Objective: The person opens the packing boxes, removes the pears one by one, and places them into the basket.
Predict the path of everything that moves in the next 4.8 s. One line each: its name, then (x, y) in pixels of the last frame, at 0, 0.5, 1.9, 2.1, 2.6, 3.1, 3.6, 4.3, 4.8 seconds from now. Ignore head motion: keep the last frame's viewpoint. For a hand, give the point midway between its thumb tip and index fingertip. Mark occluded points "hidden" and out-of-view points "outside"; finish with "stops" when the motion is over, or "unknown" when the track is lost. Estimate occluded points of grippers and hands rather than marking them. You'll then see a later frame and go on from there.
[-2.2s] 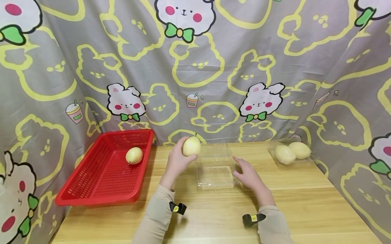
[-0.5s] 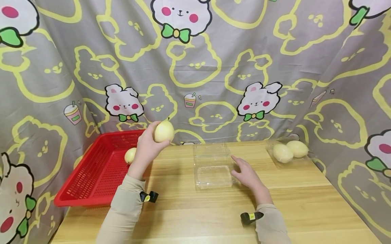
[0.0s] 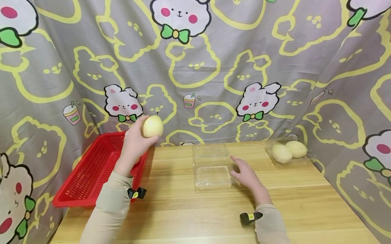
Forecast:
yellow pear: (153, 127) (142, 126) (121, 130) (120, 132) (117, 136) (114, 138) (112, 141) (113, 149) (115, 152)
left hand: (152, 126) (141, 124) (119, 128) (117, 129) (115, 132) (111, 134) (110, 138) (112, 146) (114, 149)

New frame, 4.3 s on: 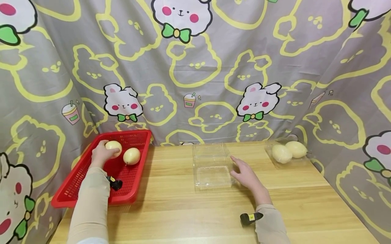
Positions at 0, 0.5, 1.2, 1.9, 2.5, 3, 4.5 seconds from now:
yellow pear: (113, 148) (115, 151) (116, 156) (117, 157) (115, 158) stops
left hand: (111, 146) (113, 149) (114, 154) (116, 154) (114, 153) (112, 148) (94, 130)

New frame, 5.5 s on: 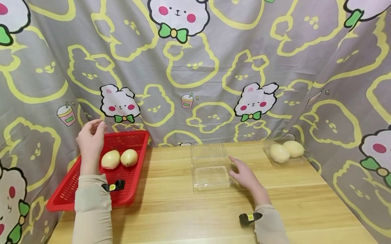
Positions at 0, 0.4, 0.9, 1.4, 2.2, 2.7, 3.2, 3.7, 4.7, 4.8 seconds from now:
left hand: (100, 120) (113, 124) (140, 130) (166, 132) (204, 134) (231, 140) (251, 145) (263, 148) (275, 151) (275, 151)
right hand: (231, 164) (231, 165) (230, 162) (241, 156) (275, 152) (288, 153) (300, 150) (311, 150) unknown

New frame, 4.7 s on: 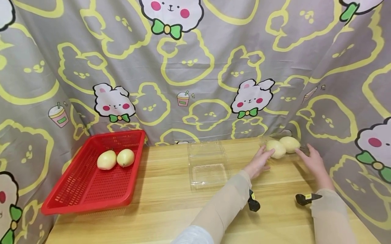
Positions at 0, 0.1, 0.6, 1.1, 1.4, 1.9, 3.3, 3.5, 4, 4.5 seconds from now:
empty clear plastic clamshell box: (206, 165) (206, 165) (206, 165) (206, 165) (206, 165) (203, 167) (189, 169) stops
clear plastic box with two pears: (282, 147) (281, 147) (277, 150) (270, 154) (265, 155) (257, 156) (242, 154) stops
left hand: (272, 148) (272, 148) (267, 151) (257, 158) (251, 159) (242, 161) (223, 156) (224, 158) (227, 163) (229, 163)

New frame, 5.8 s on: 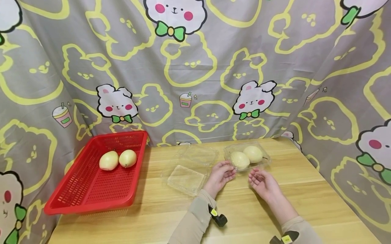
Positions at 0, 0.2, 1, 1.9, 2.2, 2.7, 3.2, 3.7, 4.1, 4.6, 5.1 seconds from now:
right hand: (257, 171) (255, 172) (251, 171) (250, 171) (251, 170) (250, 170) (248, 169) (247, 169) stops

